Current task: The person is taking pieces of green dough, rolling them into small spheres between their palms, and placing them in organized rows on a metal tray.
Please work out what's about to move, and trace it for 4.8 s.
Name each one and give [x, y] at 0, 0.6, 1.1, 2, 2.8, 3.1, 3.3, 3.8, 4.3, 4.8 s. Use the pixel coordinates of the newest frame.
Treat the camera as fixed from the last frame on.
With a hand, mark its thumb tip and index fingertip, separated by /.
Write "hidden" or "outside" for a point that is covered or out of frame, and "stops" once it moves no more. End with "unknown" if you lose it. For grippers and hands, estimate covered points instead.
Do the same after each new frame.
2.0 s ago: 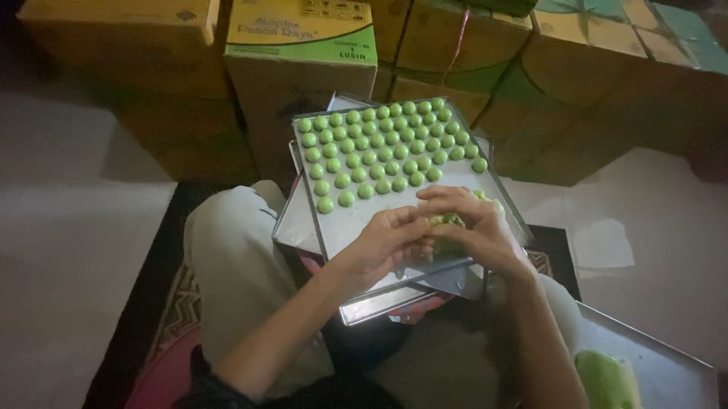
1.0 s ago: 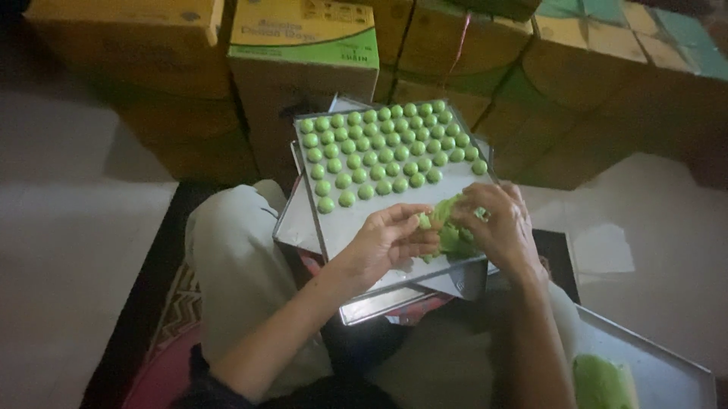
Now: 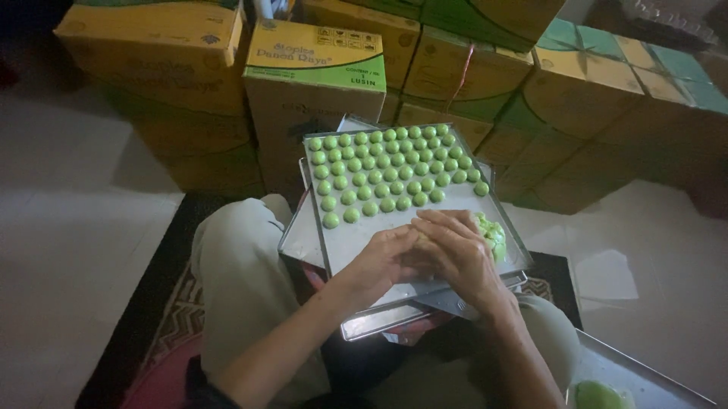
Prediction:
small green dough ball: [423, 240] hidden hidden hidden hidden [420, 237] [426, 240] [431, 243] [430, 242] [401, 241]
left hand: [417, 226]/[435, 237] [381, 200]/[423, 206] [369, 193]/[415, 189] [353, 175]/[406, 166] [363, 176]/[411, 183] [398, 203]/[436, 209] [414, 223]/[436, 231] [426, 223]/[444, 251] [423, 221]/[444, 252] [386, 194]/[434, 205]
right hand: [417, 244]/[412, 221] [397, 276]/[390, 221] [398, 272]/[390, 223] [409, 276]/[391, 234] [419, 261]/[392, 233] [409, 251]/[412, 221] [406, 257]/[423, 215] [409, 260]/[422, 222] [414, 258]/[423, 230] [395, 265]/[399, 227]

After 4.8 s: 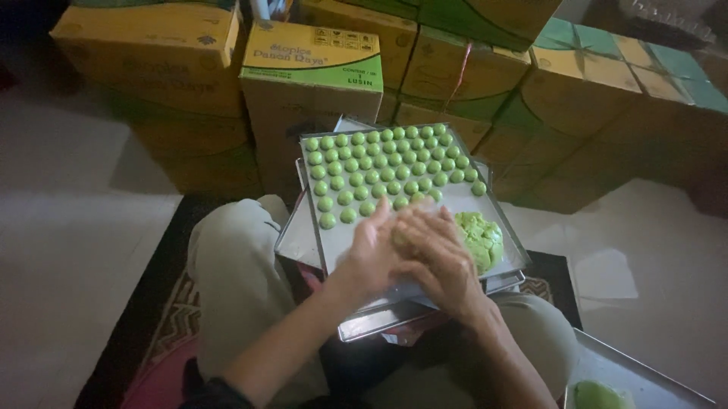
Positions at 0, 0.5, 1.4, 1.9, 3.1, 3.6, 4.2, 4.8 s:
small green dough ball: [399, 240] hidden hidden [406, 240] [429, 239] [410, 243] [388, 246] [416, 243]
left hand: [384, 193]/[432, 203] [362, 181]/[415, 182] [371, 193]/[421, 200] [379, 193]/[430, 195] [419, 227]/[436, 247] [369, 190]/[414, 194] [361, 184]/[407, 183] [410, 222]/[435, 233]
right hand: [393, 263]/[397, 225] [402, 288]/[381, 252] [387, 285]/[374, 242] [397, 254]/[401, 220] [410, 253]/[424, 225] [392, 294]/[373, 243] [409, 269]/[388, 247] [397, 255]/[413, 223]

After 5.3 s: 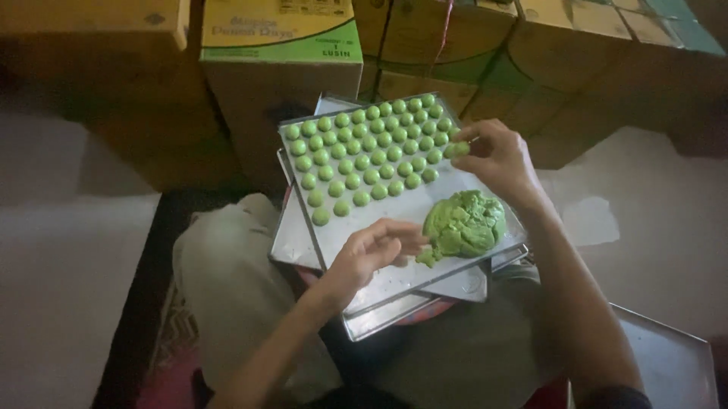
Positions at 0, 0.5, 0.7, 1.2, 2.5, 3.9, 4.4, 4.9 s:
small green dough ball: [458, 149] [448, 167] [445, 170] [453, 169] stops
small green dough ball: hidden hidden hidden hidden [465, 198] [450, 206] [440, 203] [430, 201]
left hand: [403, 242]/[419, 227] [387, 265]/[407, 244] [389, 262]/[407, 244] [390, 260]/[407, 246] [472, 256]/[474, 221] [446, 208]/[445, 198] [445, 204]/[444, 191] [419, 205]/[425, 188]
right hand: [451, 168]/[456, 141] [456, 177]/[448, 160] [453, 179]/[447, 158] [466, 172]/[448, 158] [480, 198]/[473, 191] [459, 209]/[455, 193] [452, 207]/[445, 192] [499, 186]/[491, 186]

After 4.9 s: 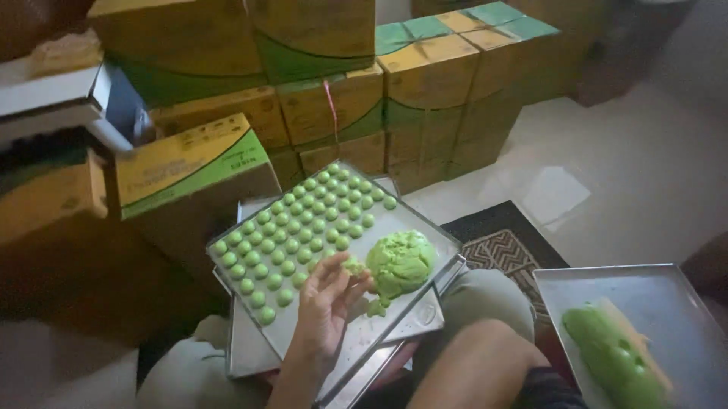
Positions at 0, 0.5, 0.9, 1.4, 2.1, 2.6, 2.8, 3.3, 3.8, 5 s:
left hand: [344, 276]/[346, 256] [360, 280]/[355, 259] [348, 267]/[340, 252] [345, 266]/[356, 249] [332, 259]/[349, 245] [337, 260]/[358, 255] [338, 259]/[358, 258] [283, 246]/[338, 220] [276, 247]/[324, 215] [266, 257]/[320, 224]
right hand: [386, 239]/[377, 243] [361, 251]/[349, 255] [337, 285]/[325, 291] [350, 276]/[340, 262] [348, 285]/[332, 255] [352, 269]/[336, 256] [350, 271]/[337, 259] [329, 311]/[304, 274] [326, 346]/[297, 310] [332, 352]/[305, 306]

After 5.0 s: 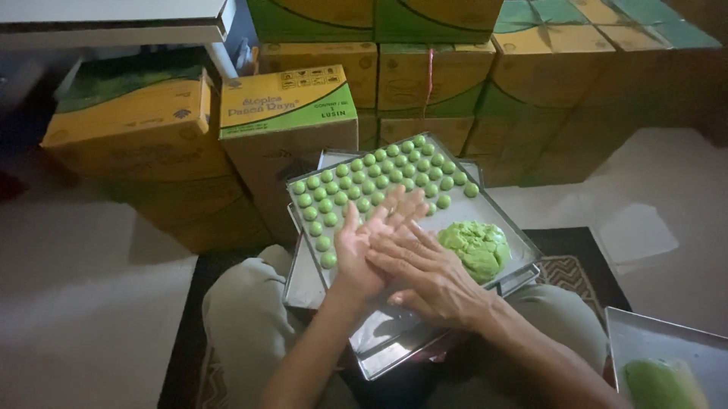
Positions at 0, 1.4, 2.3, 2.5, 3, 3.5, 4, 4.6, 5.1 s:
left hand: [342, 201]/[399, 185] [375, 211]/[419, 202] [416, 236]/[423, 228] [403, 229]/[416, 233] [351, 204]/[409, 195] [337, 199]/[390, 180] [348, 200]/[397, 188] [330, 207]/[382, 187] [353, 209]/[403, 201]
right hand: [387, 304]/[369, 256] [403, 259]/[401, 228] [402, 260]/[399, 224] [404, 258]/[403, 218] [394, 274]/[387, 229] [390, 298]/[369, 249] [382, 316]/[359, 271] [386, 290]/[377, 258] [390, 281]/[374, 250]

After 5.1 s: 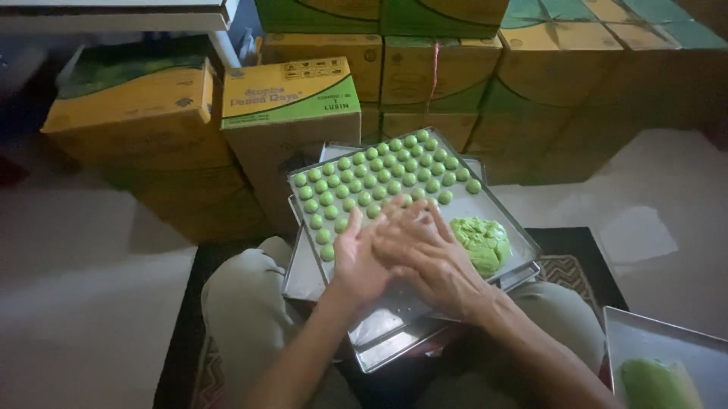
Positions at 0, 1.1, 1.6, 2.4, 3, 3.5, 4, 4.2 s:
small green dough ball: hidden [417, 240] [391, 245] [378, 254] [410, 229] [449, 149] [455, 180] [453, 184]
left hand: [353, 199]/[404, 192] [410, 220]/[435, 237] [359, 202]/[407, 195] [340, 196]/[385, 183] [399, 216]/[416, 224] [397, 259]/[413, 245] [390, 274]/[405, 260] [390, 274]/[407, 260]
right hand: [390, 271]/[374, 241] [397, 266]/[407, 228] [386, 269]/[385, 231] [402, 278]/[377, 257] [398, 245]/[402, 214] [435, 168]/[442, 143] [457, 189]/[452, 177] [456, 186]/[449, 178]

